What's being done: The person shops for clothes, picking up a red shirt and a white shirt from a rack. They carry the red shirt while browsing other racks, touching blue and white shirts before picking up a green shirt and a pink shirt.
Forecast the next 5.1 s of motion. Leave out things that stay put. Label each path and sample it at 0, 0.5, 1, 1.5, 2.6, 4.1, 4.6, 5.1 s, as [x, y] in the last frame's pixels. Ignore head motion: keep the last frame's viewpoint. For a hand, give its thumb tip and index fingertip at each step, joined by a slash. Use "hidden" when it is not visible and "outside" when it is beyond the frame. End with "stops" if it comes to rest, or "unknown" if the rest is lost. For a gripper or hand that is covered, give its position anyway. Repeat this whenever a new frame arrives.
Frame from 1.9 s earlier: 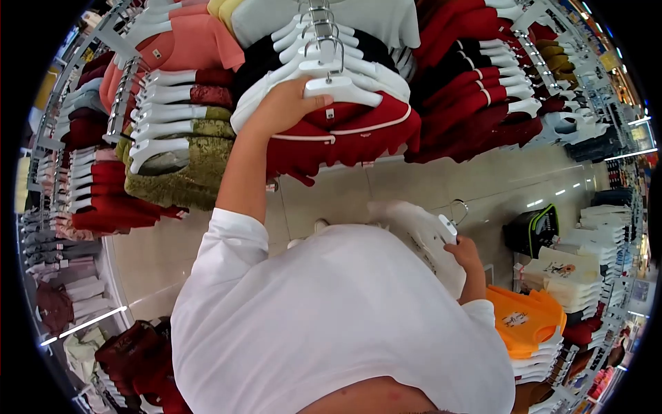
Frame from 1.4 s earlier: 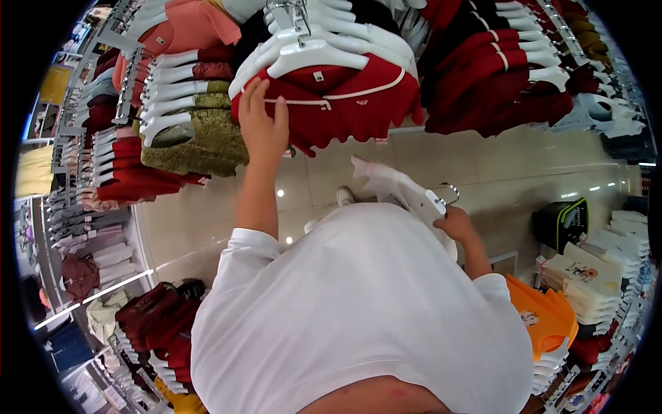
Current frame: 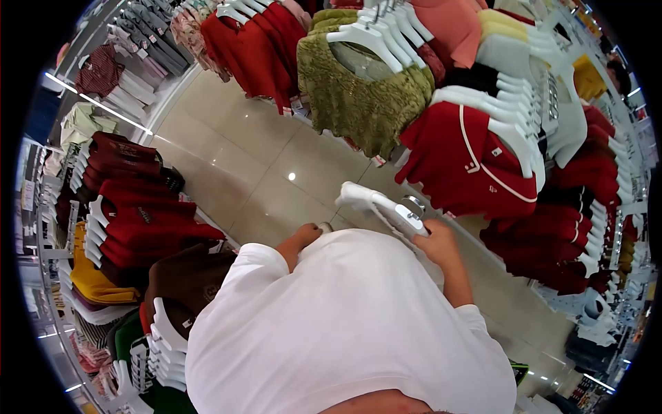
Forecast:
white top with black lettering: [381, 212] [322, 189] [303, 169] [294, 140] [345, 78] [364, 76] [359, 86] [359, 86]
olive green lace top: [362, 98] [362, 98] [362, 98] [350, 86] [386, 159] [381, 207] [384, 209] [387, 211]
left hand: [321, 231]/[318, 231] [284, 196]/[288, 200] [316, 170]/[332, 165] [300, 140]/[311, 129] [336, 64]/[354, 68] [366, 55]/[375, 60] [368, 101]/[371, 96] [352, 89]/[354, 80]
right hand: [416, 238]/[420, 231] [358, 200]/[365, 191] [328, 180]/[336, 172] [379, 66]/[390, 54] [397, 162]/[401, 163] [402, 244]/[407, 241] [405, 243]/[411, 240] [408, 248]/[412, 246]

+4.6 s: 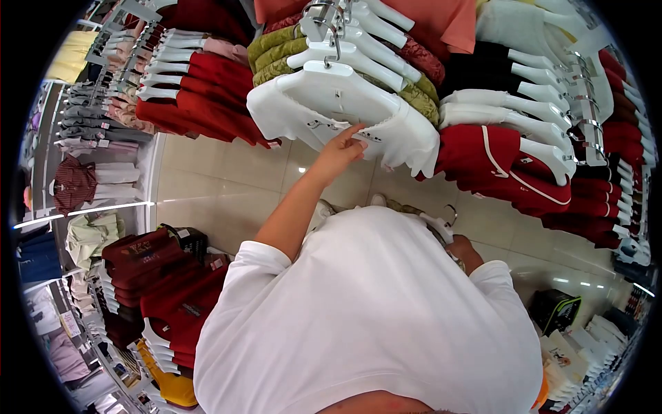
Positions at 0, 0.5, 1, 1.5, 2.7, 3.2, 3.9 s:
white top with black lettering: [346, 124] [346, 124] [345, 127] [344, 133] [318, 130] stops
olive green lace top: [412, 211] [414, 210] [414, 209] [415, 212] [342, 207] [297, 210] [258, 207]
left hand: [363, 144]/[363, 128] [337, 133]/[335, 117] [341, 129]/[339, 119] [339, 132]/[336, 127] [276, 256]/[278, 254] [263, 260]/[265, 259] [260, 267]/[263, 266]
right hand: [444, 251]/[448, 242] [447, 252]/[451, 246] [446, 251]/[451, 244] [447, 251]/[450, 245] [394, 235]/[401, 227] [335, 228]/[345, 217] [275, 211]/[282, 201]

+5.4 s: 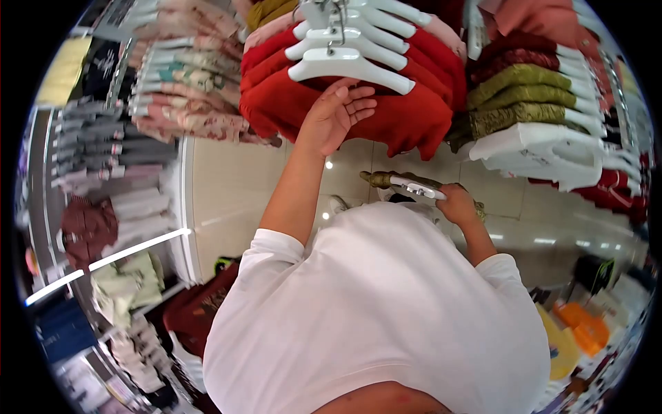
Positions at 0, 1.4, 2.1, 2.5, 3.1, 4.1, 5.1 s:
olive green lace top: [414, 189] [379, 192] [294, 146] [312, 139] [251, 171] stops
bright red knit top: [352, 112] [206, 191] [188, 242] [198, 240] [197, 242] [199, 242] [200, 246]
left hand: [340, 89]/[360, 81] [191, 200]/[203, 166] [189, 233]/[192, 211] [192, 231]/[196, 210] [197, 233]/[198, 212] [202, 234]/[202, 215] [203, 239]/[204, 218]
right hand: [440, 202]/[440, 195] [436, 200]/[439, 186] [399, 81]/[404, 72] [386, 80]/[394, 71] outside outside outside

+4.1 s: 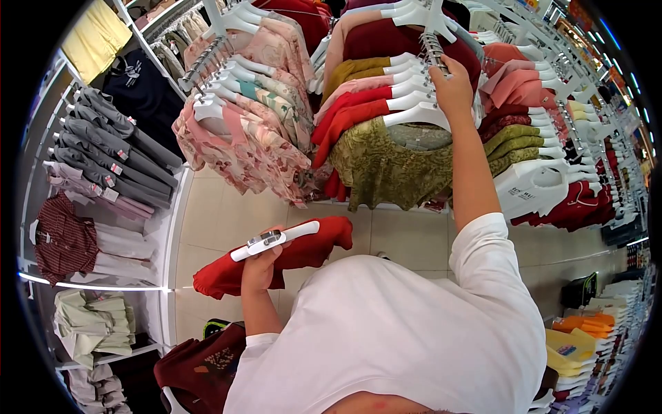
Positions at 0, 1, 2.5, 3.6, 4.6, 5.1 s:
right hand: [432, 67]/[442, 56] [430, 66]/[450, 67] [430, 67]/[448, 65] [432, 46]/[433, 45] [431, 43]/[428, 42] [440, 47]/[433, 43]

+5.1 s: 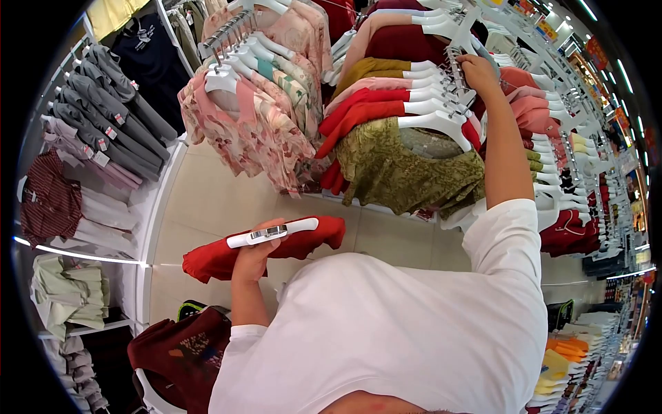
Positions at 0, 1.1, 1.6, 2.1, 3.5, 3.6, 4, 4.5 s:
bright red knit top: [266, 246] [268, 242] [273, 245] [281, 246] [329, 243] [328, 245] [311, 226] [235, 174]
left hand: [278, 239]/[279, 221] [282, 237]/[285, 219] [288, 241]/[291, 222] [299, 243]/[301, 224] [370, 257]/[374, 237] [370, 259]/[374, 239] [356, 238]/[362, 221] [267, 179]/[281, 164]
right hand: [464, 62]/[458, 57] [461, 77]/[463, 65] [462, 77]/[463, 66] [461, 77]/[463, 64] [461, 78]/[457, 67] [455, 74]/[459, 58] [458, 76]/[466, 61] [281, 61]/[284, 52]

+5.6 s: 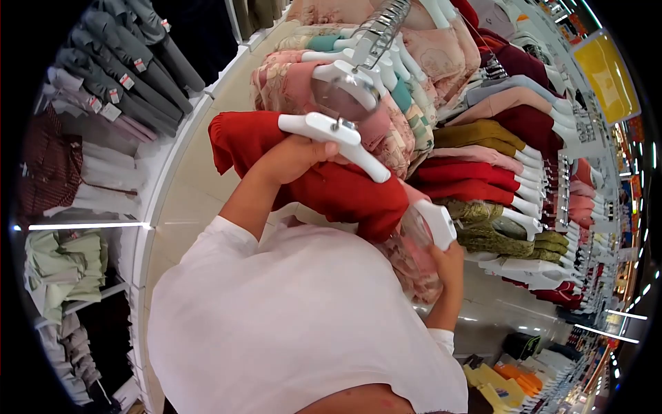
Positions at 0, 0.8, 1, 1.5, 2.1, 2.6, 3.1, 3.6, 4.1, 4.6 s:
bright red knit top: [310, 171] [326, 142] [325, 144] [336, 150] stops
pink floral blouse: [414, 254] [378, 248] [376, 244] [369, 246] [368, 248] [366, 245] [367, 243] [366, 243] [364, 244] [365, 248]
left hand: [334, 144]/[351, 134] [342, 103]/[356, 114] [338, 116]/[340, 122] [331, 64]/[336, 59] [334, 53]/[337, 59] [332, 63]/[333, 56] [330, 65]/[334, 61] [324, 69]/[336, 63] [329, 69]/[338, 65] [354, 101]/[366, 87]
right hand: [433, 246]/[437, 237] [403, 286]/[410, 279] [401, 283]/[407, 278] [392, 281]/[398, 279] [386, 284]/[395, 280] [390, 284]/[395, 279] [389, 281]/[395, 278] [387, 282]/[394, 278] stops

